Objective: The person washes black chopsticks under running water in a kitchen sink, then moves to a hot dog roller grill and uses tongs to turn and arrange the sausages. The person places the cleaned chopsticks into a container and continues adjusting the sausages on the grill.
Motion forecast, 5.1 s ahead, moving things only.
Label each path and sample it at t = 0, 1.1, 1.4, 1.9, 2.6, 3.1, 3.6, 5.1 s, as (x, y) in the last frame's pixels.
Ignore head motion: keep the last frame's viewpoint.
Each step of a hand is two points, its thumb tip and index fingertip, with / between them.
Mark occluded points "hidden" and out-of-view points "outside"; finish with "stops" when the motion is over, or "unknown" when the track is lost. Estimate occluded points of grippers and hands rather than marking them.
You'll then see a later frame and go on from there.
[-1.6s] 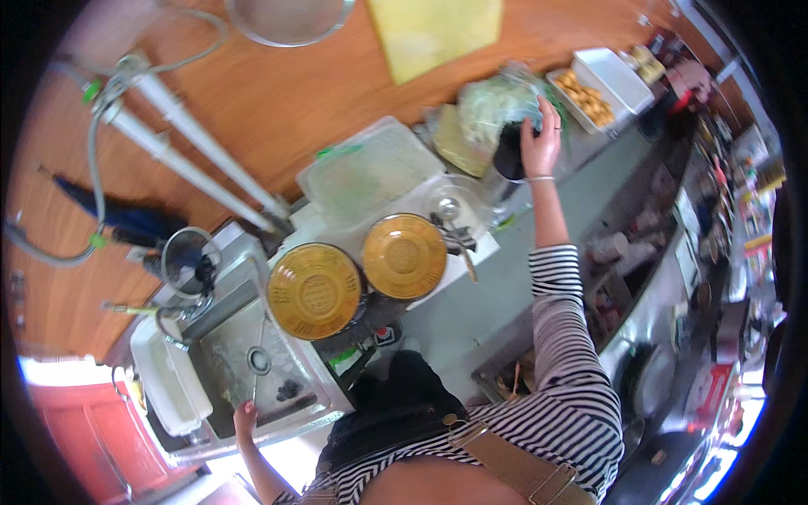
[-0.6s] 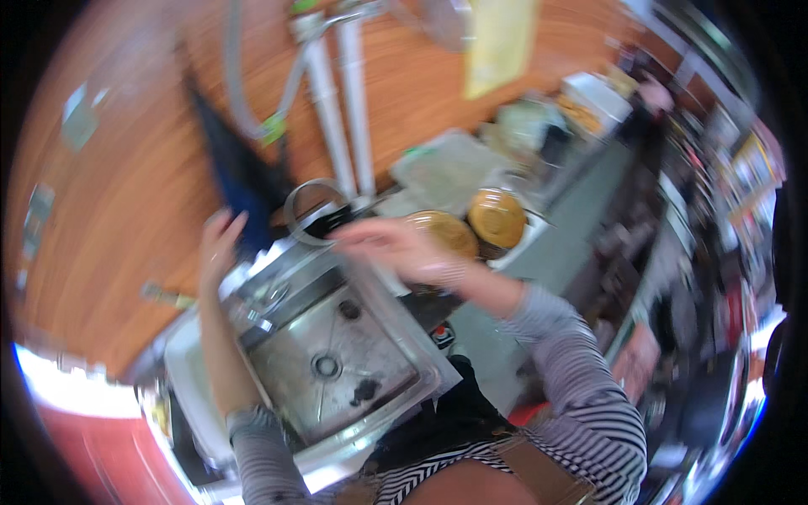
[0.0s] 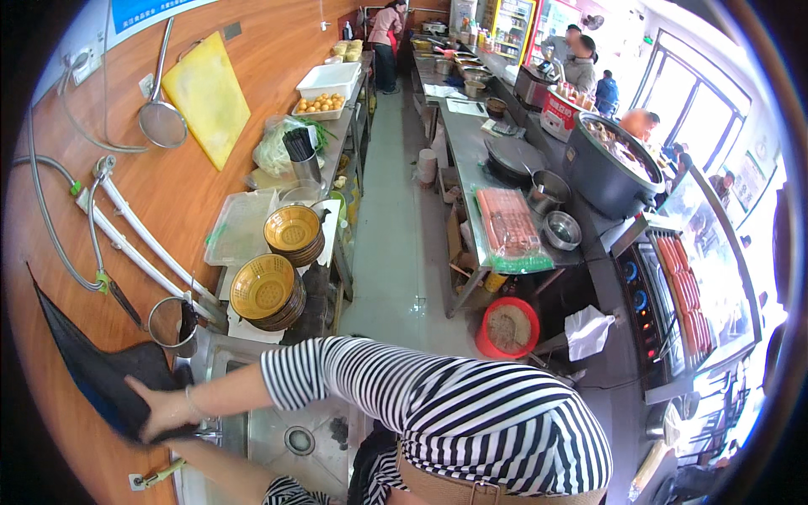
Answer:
metal tongs: hidden (661, 349) (661, 349) (654, 350) (693, 374) (717, 320) (699, 269) (712, 305)
pink sausage: hidden hidden (690, 334) (690, 334) (690, 334) (700, 303) (694, 291) (699, 283)
left hand: (120, 386)/(102, 382) (165, 401)/(152, 397) (353, 351)/(339, 334) (528, 317)/(535, 308) (533, 307)/(536, 306) (529, 306)/(530, 305) (554, 298)/(559, 296) (542, 303)/(546, 302)
right hand: (140, 406)/(131, 382) (307, 401)/(289, 395) (576, 342)/(570, 343) (650, 366)/(641, 351) (682, 402)/(695, 399) (717, 349)/(725, 341) (705, 290)/(708, 287) (718, 324)/(723, 321)

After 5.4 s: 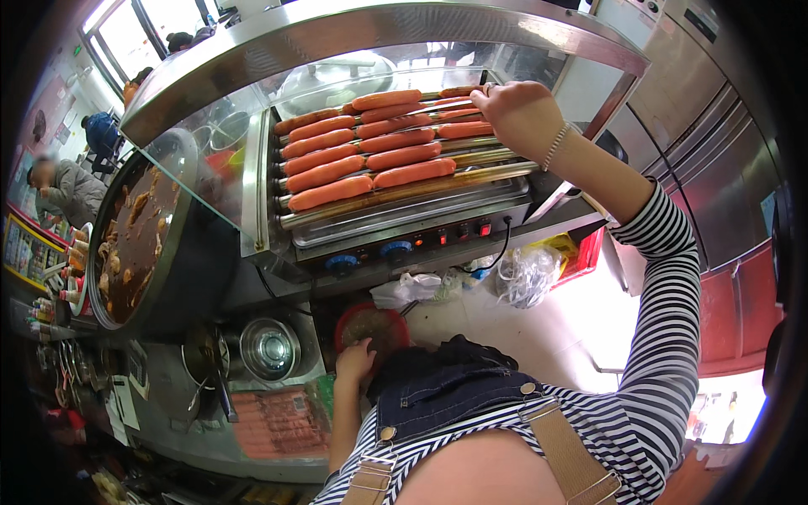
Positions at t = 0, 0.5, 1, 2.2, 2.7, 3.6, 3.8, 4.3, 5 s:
metal tongs: (429, 114) (539, 140) (517, 106) (516, 124) (454, 82) (334, 180) (341, 155) (425, 193) (410, 136)
pink sausage: (330, 193) (330, 193) (330, 193) (330, 193) (330, 193) (321, 194) (315, 183) (334, 181) (326, 195)
left hand: (373, 354)/(368, 340) (373, 354)/(368, 341) (376, 361)/(371, 348) (380, 358)/(376, 345) (373, 370)/(366, 356) (390, 359)/(385, 344) (386, 361)/(381, 347) (385, 356)/(381, 342) (381, 365)/(375, 350)
right hand: (498, 109)/(489, 100) (599, 149)/(594, 137) (575, 114)/(568, 103) (571, 146)/(571, 119) (481, 88)/(478, 83) (398, 169)/(391, 154) (414, 157)/(409, 137) (467, 232)/(469, 213) (463, 150)/(454, 120)

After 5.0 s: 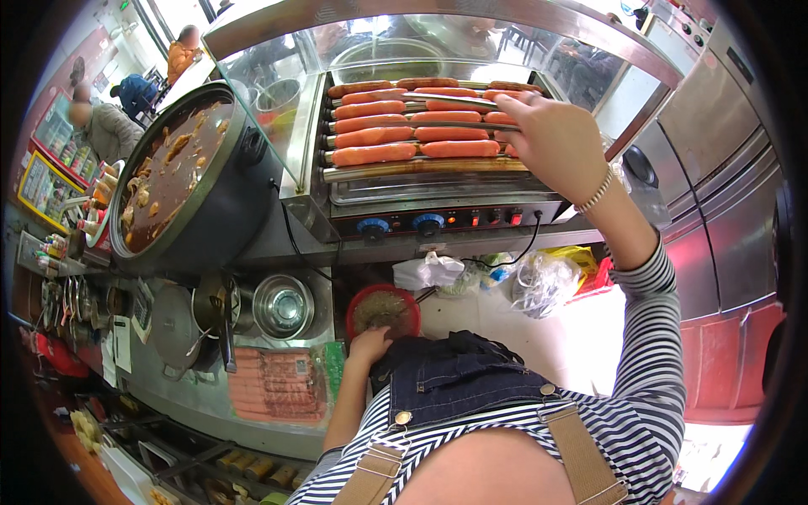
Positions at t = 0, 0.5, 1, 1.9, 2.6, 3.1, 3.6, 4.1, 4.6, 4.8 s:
metal tongs: (461, 111) (426, 104) (462, 129) (465, 106) (510, 70) (550, 101) (485, 102) (429, 102) (414, 104) (441, 104)
pink sausage: (369, 122) (369, 122) (369, 122) (369, 122) (369, 122) (369, 122) (369, 122) (378, 109) (365, 122) (394, 119)
right hand: (510, 129)/(505, 101) (487, 112)/(482, 92) (526, 146)/(515, 126) (533, 136)/(516, 105) (562, 85)/(548, 64) (603, 106)/(593, 92) (554, 108)/(536, 88) (506, 108)/(497, 93) (476, 102)/(471, 93) (507, 106)/(501, 94)

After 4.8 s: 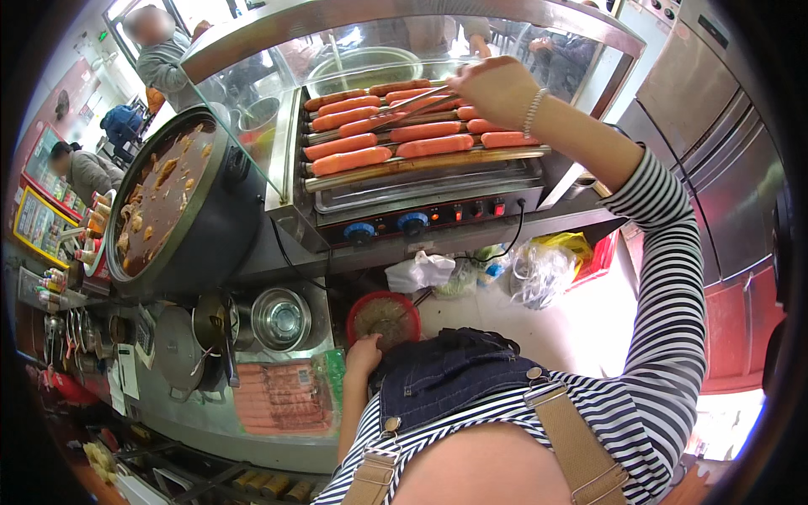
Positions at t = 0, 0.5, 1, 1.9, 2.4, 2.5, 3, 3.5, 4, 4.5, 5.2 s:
metal tongs: (410, 105) (495, 106) (476, 254) (430, 243) (480, 151) (489, 133) (474, 101) (454, 107) (487, 93) (566, 154) (566, 159)
pink sausage: (369, 125) (408, 121) (408, 121) (408, 121) hidden hidden hidden hidden hidden hidden hidden
left hand: (377, 348)/(379, 337) (378, 329)/(382, 326) (400, 310)/(404, 307) (405, 308)/(403, 300) (399, 313)/(397, 304) (398, 315)/(397, 306) (394, 325)/(392, 313) (398, 333)/(396, 323) (384, 312)/(389, 308) (375, 254)/(380, 251) (385, 252)/(390, 252)
right hand: (475, 99)/(468, 88) (557, 144)/(558, 108) (495, 300)/(506, 277) (470, 285)/(473, 253) (511, 206)/(525, 169) (523, 188)/(537, 154) (535, 114)/(524, 94) (514, 130)/(502, 103) (539, 123)/(538, 96) (600, 211)/(593, 188) (603, 217)/(593, 190)

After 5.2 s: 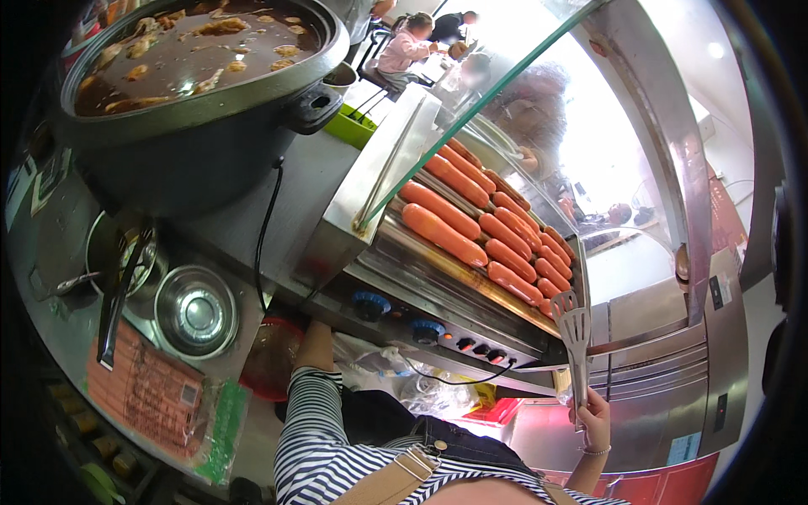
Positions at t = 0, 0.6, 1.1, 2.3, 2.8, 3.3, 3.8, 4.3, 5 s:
metal tongs: (576, 351) (578, 320) (586, 331) (583, 340) (570, 321) (533, 306) (525, 338) (446, 390) (362, 396)
left hand: (327, 297)/(332, 299) (324, 315)/(328, 319) (315, 329)/(318, 334) (312, 335)/(314, 341) (305, 346)/(306, 353) (283, 388)/(280, 395) (271, 377)/(270, 382) (282, 368)/(282, 367) (249, 311)/(250, 308)
right hand: (576, 411)/(578, 385) (578, 379)/(573, 365) (581, 385)/(575, 373) (574, 397)/(572, 378) (565, 381)/(566, 352) (538, 385)/(546, 353) (520, 409)/(529, 380) (487, 425)/(479, 404) (397, 416)/(390, 401)

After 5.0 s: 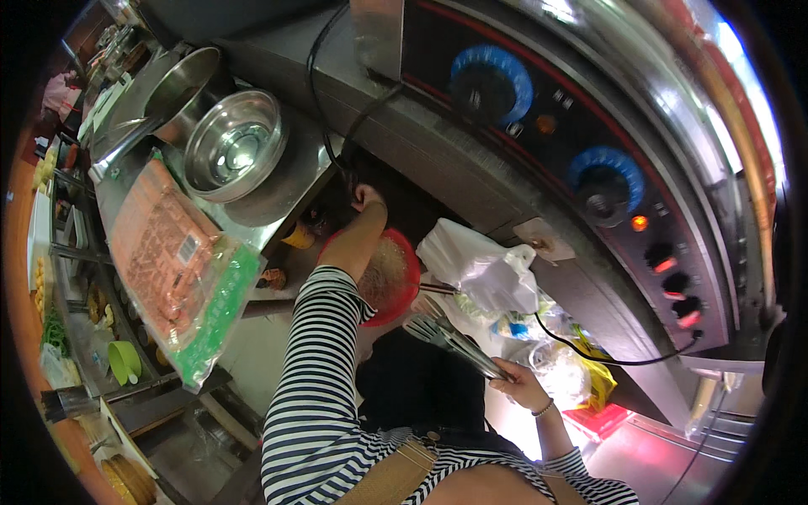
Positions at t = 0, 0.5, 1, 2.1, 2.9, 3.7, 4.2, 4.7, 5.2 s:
metal tongs: (457, 343) (439, 313) (458, 316) (473, 332) (460, 340) (481, 346) (478, 349) (483, 336) (467, 320)
black power plug with cord: (353, 192) (411, 212) hidden (447, 181) (473, 145) (486, 158) (480, 161) stops
left hand: (352, 211)/(355, 209) (411, 213)/(415, 203) (435, 194)/(433, 179) (449, 187)/(450, 169) (476, 149)/(478, 139) (484, 156)/(488, 146) (481, 167)/(480, 153) stops
right hand: (492, 386)/(491, 361) (461, 355)/(459, 334) (465, 368)/(467, 345) (466, 370)/(466, 351) (464, 380)/(468, 361) (476, 381)/(476, 370) (476, 379)/(475, 376) (482, 372)/(482, 357) (475, 360)/(473, 343)

